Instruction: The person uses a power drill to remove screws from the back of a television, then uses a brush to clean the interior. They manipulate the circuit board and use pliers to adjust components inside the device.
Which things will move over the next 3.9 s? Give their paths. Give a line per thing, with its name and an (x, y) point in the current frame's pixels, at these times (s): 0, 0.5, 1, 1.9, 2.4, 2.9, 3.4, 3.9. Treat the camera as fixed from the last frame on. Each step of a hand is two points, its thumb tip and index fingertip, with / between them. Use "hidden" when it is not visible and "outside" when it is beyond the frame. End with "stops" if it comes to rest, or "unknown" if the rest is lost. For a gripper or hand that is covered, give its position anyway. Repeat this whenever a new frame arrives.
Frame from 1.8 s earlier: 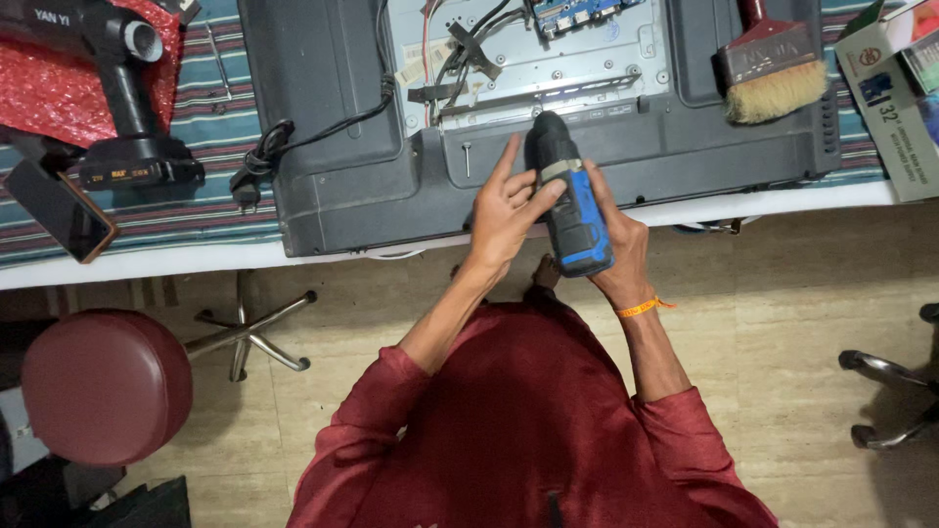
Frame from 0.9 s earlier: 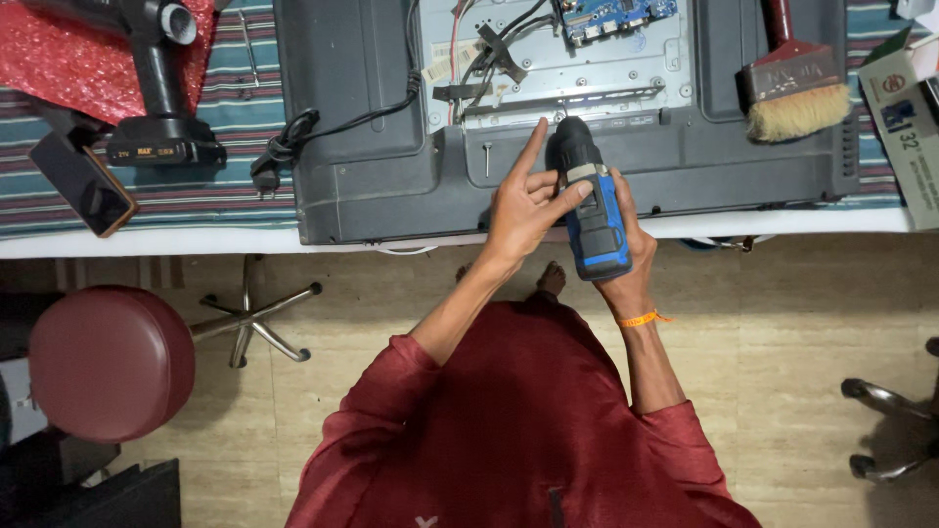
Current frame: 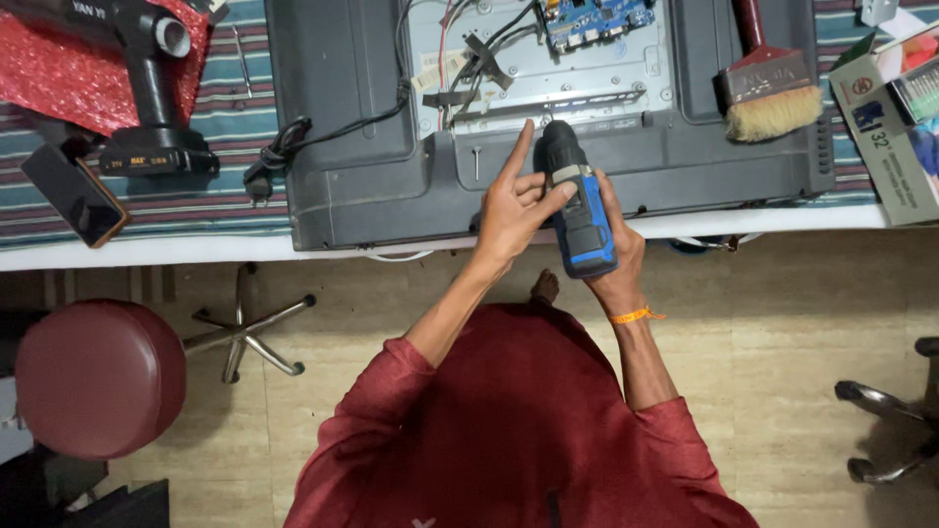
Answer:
blue and black cordless drill: (575, 202) (582, 207) (619, 243) (486, 215) (401, 203) (360, 185) stops
black YAN YI cordless blower: (135, 62) (135, 62) (135, 62) (135, 62) (84, 39) (98, 5) outside (687, 207)
left hand: (569, 194)/(525, 126) (566, 201)/(522, 141) (593, 232)/(560, 175) (420, 243)/(407, 223) (170, 131)/(136, 129) (203, 93)/(156, 78) (395, 160)/(349, 110) (596, 209)/(607, 210)
right hand: (573, 222)/(605, 167) (581, 232)/(601, 172) (632, 258)/(639, 207) (526, 210)/(464, 216) (441, 190)/(370, 197) (397, 195)/(329, 155) (395, 218)/(410, 130) (750, 343)/(778, 275)

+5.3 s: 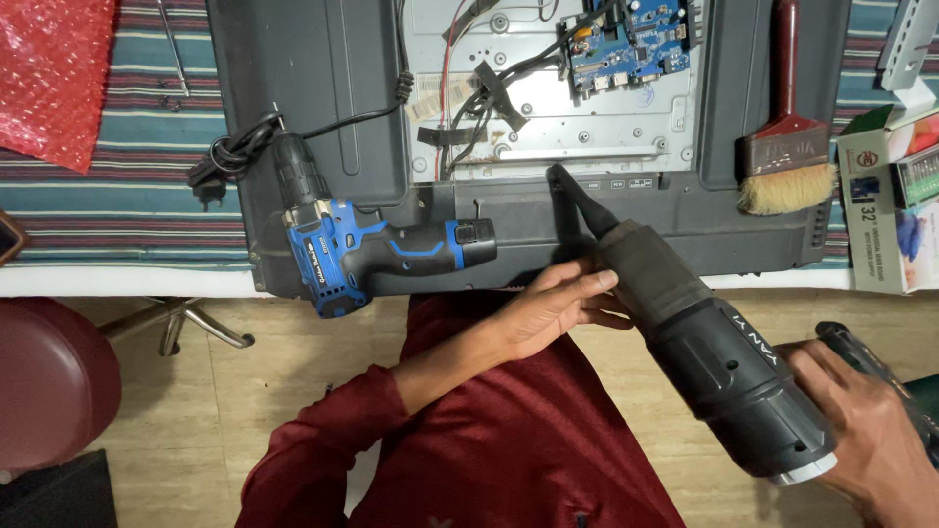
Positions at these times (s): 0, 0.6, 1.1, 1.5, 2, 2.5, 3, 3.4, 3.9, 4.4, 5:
black YAN YI cordless blower: (697, 345) (699, 338) (688, 342) (682, 334) (699, 338) outside outside outside outside (934, 303) (718, 355)
left hand: (607, 274)/(632, 271) (607, 275)/(631, 273) (600, 267)/(629, 267) (601, 262)/(626, 264) (604, 264)/(633, 262) (685, 314)/(690, 280) (679, 443)/(697, 285) (654, 413)/(682, 265) (633, 389)/(664, 239) (647, 346)/(659, 269) (623, 249)/(658, 243)
right hand: (773, 419)/(783, 370) (772, 403)/(789, 372) (790, 422)/(792, 364) (791, 410)/(783, 352) (781, 417)/(798, 360) outside/(839, 315) (910, 344)/(810, 289) (885, 356)/(821, 280) (859, 348)/(805, 289) (802, 374)/(805, 334) (772, 422)/(798, 383)

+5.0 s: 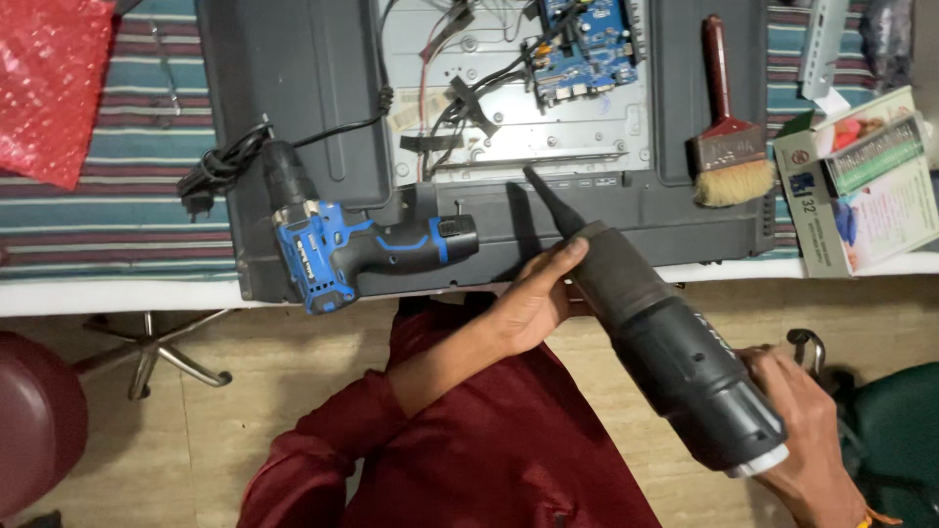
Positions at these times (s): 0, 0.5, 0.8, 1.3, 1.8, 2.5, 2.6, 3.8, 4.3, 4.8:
black YAN YI cordless blower: (663, 334) (669, 335) (667, 335) (669, 330) (668, 328) (605, 300) (597, 262) outside hidden hidden
paintbrush with red handle: (728, 147) (728, 147) (728, 147) (728, 147) (728, 147) (728, 147) (728, 147) (769, 132) (775, 133) (575, 217)
left hand: (573, 244)/(606, 243) (585, 242)/(615, 243) (581, 241)/(614, 248) (582, 239)/(615, 238) (583, 235)/(620, 234) (483, 196)/(556, 185) (412, 223)/(501, 166) outside unknown
right hand: (720, 403)/(737, 363) (681, 411)/(749, 337) (695, 402)/(752, 350) (688, 398)/(751, 346) (691, 398)/(766, 338) (670, 311)/(720, 247) (656, 261)/(679, 195) (696, 158)/(739, 140) (740, 149)/(790, 112) (572, 213)/(574, 194)

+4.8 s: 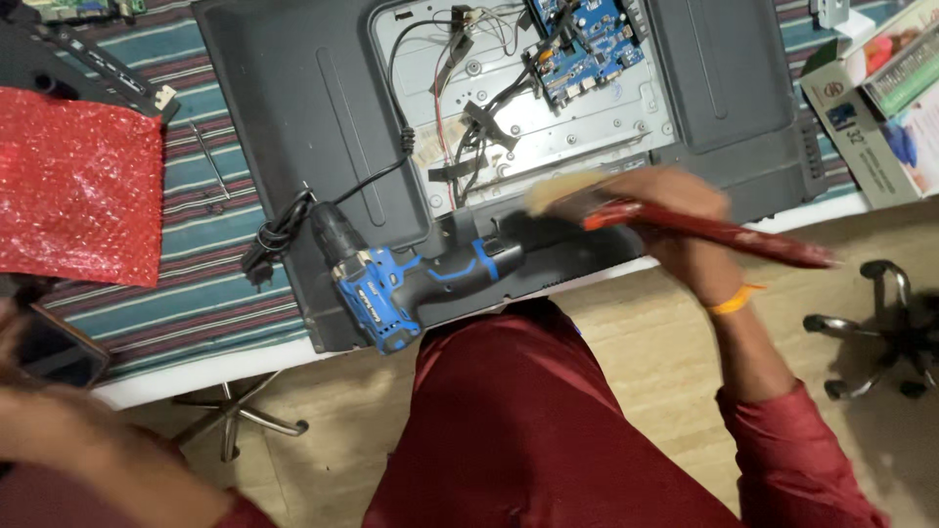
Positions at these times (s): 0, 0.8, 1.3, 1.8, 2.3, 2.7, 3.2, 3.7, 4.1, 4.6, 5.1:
paintbrush with red handle: (624, 205) (911, 41) (912, 42) (703, 84) outside (583, 103) (549, 110) (707, 55) (743, 127) (733, 131) (733, 131)
blue circuit board: (584, 44) (584, 44) (584, 44) (584, 44) (584, 44) (584, 44) (584, 44) (584, 44) (584, 44) outside (602, 9)
right hand: (621, 204)/(620, 187) (890, 78)/(886, 60) (770, 108)/(790, 45) (733, 68)/(729, 53) (827, 16)/outside (592, 114)/(594, 93) (550, 122)/(548, 90) (698, 83)/(707, 53) (759, 123)/(774, 137) outside outside

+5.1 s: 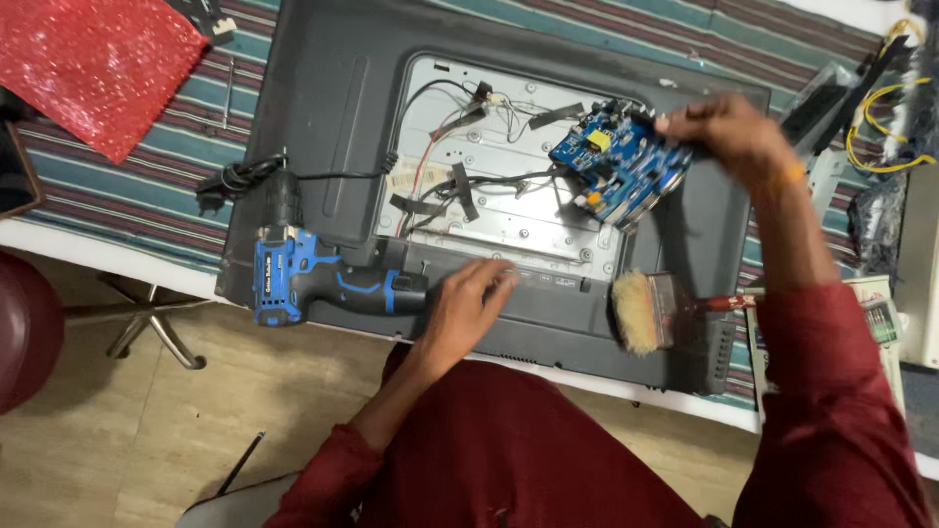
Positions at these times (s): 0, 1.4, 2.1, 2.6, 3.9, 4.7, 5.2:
blue circuit board: (622, 161) (561, 200) (560, 202) (574, 197) (583, 198) (576, 185) (588, 197)
left hand: (512, 281)/(508, 265) (510, 215)/(492, 215) (504, 222)/(489, 222) (508, 211)/(496, 210) (510, 244)/(518, 224) stops
right hand: (663, 131)/(663, 132) (595, 217)/(597, 192) (590, 230)/(611, 203) (595, 234)/(632, 191) (603, 226)/(626, 194) (604, 225)/(627, 188) (537, 253)/(540, 225)

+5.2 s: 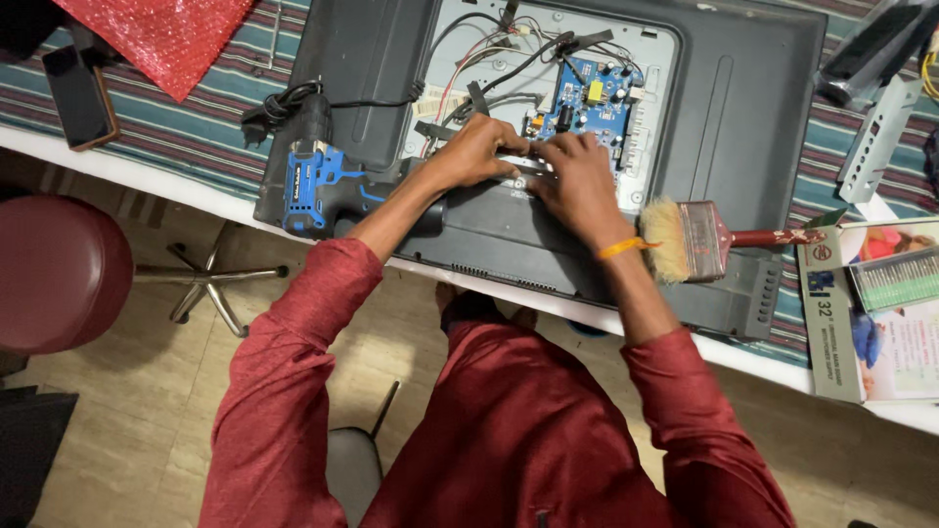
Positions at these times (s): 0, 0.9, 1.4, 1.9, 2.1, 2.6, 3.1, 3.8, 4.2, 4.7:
wooden tool drawer with grey front: hidden hidden hidden hidden hidden hidden (390, 267) (331, 317) (346, 336) (358, 332)
left hand: (516, 177)/(525, 148) (515, 177)/(519, 152) (516, 171)/(521, 150) (511, 170)/(512, 155) (510, 174)/(511, 158) (463, 168)/(458, 157) (249, 247)/(247, 236) (292, 340)/(283, 326) (291, 376)/(289, 370) (335, 323)/(328, 310)
right hand: (541, 180)/(543, 149) (533, 182)/(532, 158) (553, 163)/(564, 132) (632, 129)/(660, 117) (639, 118)/(666, 108) (562, 238)/(573, 219) (373, 320)/(369, 291) (321, 401)/(325, 387) (340, 421)/(342, 409) (358, 431)/(365, 419)

